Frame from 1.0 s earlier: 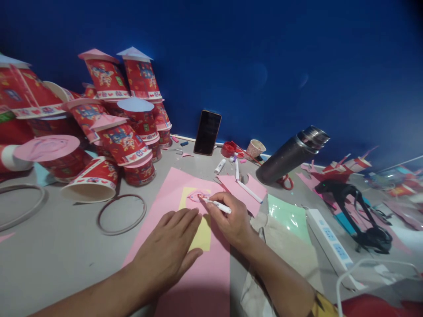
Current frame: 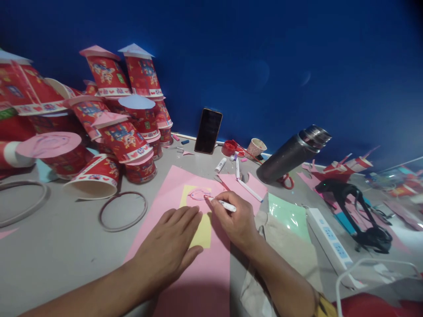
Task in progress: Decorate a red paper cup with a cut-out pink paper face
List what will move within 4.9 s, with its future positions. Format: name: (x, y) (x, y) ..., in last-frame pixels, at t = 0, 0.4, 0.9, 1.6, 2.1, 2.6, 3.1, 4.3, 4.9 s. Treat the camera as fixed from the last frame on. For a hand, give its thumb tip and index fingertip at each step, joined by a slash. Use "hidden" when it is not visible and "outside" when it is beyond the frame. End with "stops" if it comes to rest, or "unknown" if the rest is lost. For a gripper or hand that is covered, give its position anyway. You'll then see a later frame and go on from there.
white marker with red tip: (221, 203) (217, 205) (222, 204) (223, 203) (217, 207) (215, 207) (214, 207) (236, 192) (227, 202)
right hand: (214, 201)/(213, 203) (209, 203)/(208, 203) (213, 202)/(211, 203) (215, 200)/(212, 202) (207, 204)/(205, 205) (205, 205)/(205, 204) (204, 206)/(204, 206) (228, 189)/(225, 189) (217, 201)/(213, 205)

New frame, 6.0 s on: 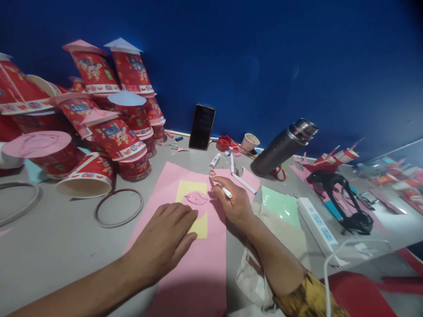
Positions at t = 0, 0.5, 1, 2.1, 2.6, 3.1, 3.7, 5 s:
pink paper circle with drawn face: (196, 203) (196, 203) (193, 206) (197, 195) (192, 200) (183, 194) stops
white marker with red tip: (222, 188) (231, 186) (231, 188) (231, 193) (227, 195) (223, 194) (221, 197) (250, 170)
left hand: (192, 231)/(199, 221) (188, 218)/(187, 220) (188, 217)/(181, 225) (183, 210)/(187, 201) (191, 215)/(183, 222) (184, 205)/(177, 215) (181, 202)/(177, 210) (181, 204)/(177, 203)
right hand: (216, 187)/(210, 180) (219, 184)/(214, 180) (217, 186)/(212, 182) (207, 202)/(210, 190) (207, 205)/(209, 192) (209, 200)/(207, 190) (206, 201)/(201, 194) (240, 173)/(231, 168)

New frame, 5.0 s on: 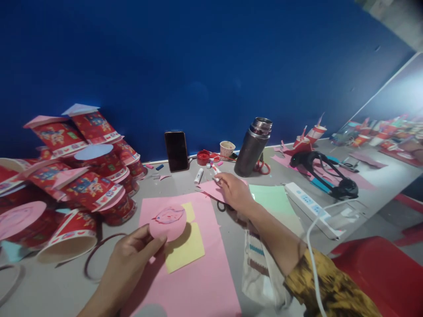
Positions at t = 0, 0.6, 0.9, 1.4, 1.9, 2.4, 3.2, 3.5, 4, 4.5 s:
pink paper circle with drawn face: (168, 222) (169, 222) (170, 223) (167, 221) (167, 221) (167, 221) (176, 224) (175, 226) (174, 227) (176, 229)
white marker with red tip: (218, 180) (225, 180) (220, 180) (223, 180) (222, 182) (224, 187) stops
left hand: (168, 232)/(166, 232) (170, 232)/(165, 244) (170, 234)/(167, 243) (167, 233)/(165, 243) (166, 232)/(165, 241) (167, 233)/(164, 244) (172, 236)/(166, 251) (172, 239)/(172, 246) (172, 244)/(169, 255) (179, 243)/(169, 219)
right hand: (222, 182)/(213, 179) (229, 180)/(228, 180) (229, 181)/(228, 182) (228, 181)/(228, 182) (230, 182)/(228, 181) (226, 176)/(224, 178) (188, 230)/(197, 233) (187, 231)/(196, 234) (180, 238)/(193, 239) (183, 241)/(191, 236)

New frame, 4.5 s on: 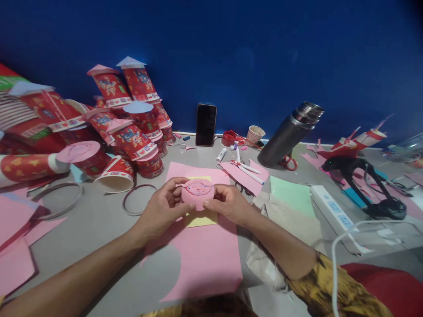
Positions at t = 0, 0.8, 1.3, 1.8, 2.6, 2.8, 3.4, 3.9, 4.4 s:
pink paper circle with drawn face: (198, 193) (191, 210) (197, 209) (195, 213) (199, 207) (200, 207) (200, 212) (200, 214) (202, 215)
left hand: (199, 204)/(192, 183) (190, 194)/(183, 203) (198, 205)/(190, 214) (197, 206)/(190, 215) (194, 205)/(194, 210) (194, 205)/(195, 210) (194, 206)/(195, 212) (198, 207)/(192, 218) (195, 206)/(190, 218)
right hand: (202, 205)/(208, 203) (201, 223)/(207, 217) (213, 205)/(207, 211) (206, 206)/(197, 204) (205, 204)/(205, 202) (204, 206)/(208, 208) (205, 206)/(210, 213) (205, 209)/(208, 210) (204, 204)/(209, 211)

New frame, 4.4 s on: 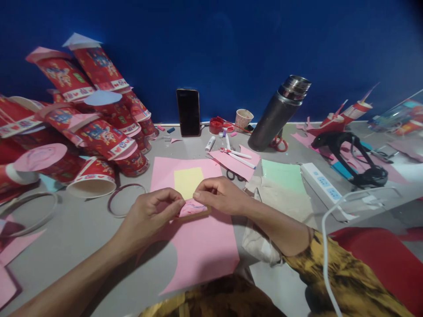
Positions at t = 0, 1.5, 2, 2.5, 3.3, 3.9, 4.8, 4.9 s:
pink paper circle with drawn face: (192, 208) (173, 205) (173, 219) (174, 219) (176, 221) (176, 221) (177, 205) (178, 204)
left hand: (184, 200)/(180, 213) (179, 199)/(173, 209) (184, 208)/(182, 215) (185, 208)/(184, 213) (186, 209)/(187, 213) (186, 209)/(188, 214) (183, 200)/(184, 206) (183, 199)/(182, 205)
right hand: (192, 197)/(199, 203) (198, 207)/(182, 203) (187, 212)/(183, 214) (186, 215)/(182, 217) (191, 218)/(186, 224) (193, 216)/(189, 223) (194, 197)/(195, 194) (193, 198)/(194, 195)

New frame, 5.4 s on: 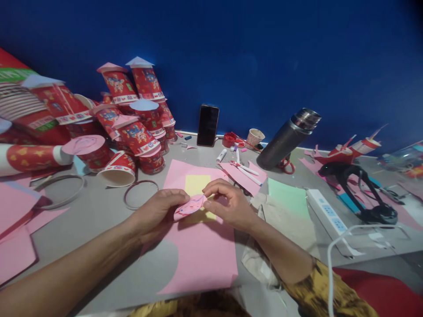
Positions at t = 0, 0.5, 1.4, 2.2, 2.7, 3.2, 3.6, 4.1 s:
pink paper circle with drawn face: (190, 206) (192, 202) (196, 190) (206, 186) (198, 193) (204, 184) (204, 213) (190, 185)
left hand: (194, 200)/(183, 207) (194, 194)/(192, 200) (193, 196)/(186, 203) (189, 188)/(183, 203) (187, 202)/(174, 213) (195, 206)/(194, 203) (190, 201)/(192, 201) (185, 192)/(181, 193)
right hand: (204, 204)/(204, 200) (204, 202)/(208, 203) (206, 195)/(209, 194) (224, 188)/(214, 193) (213, 192)/(213, 190) (211, 189)/(216, 188) (205, 200)/(210, 198) (220, 188)/(217, 190)

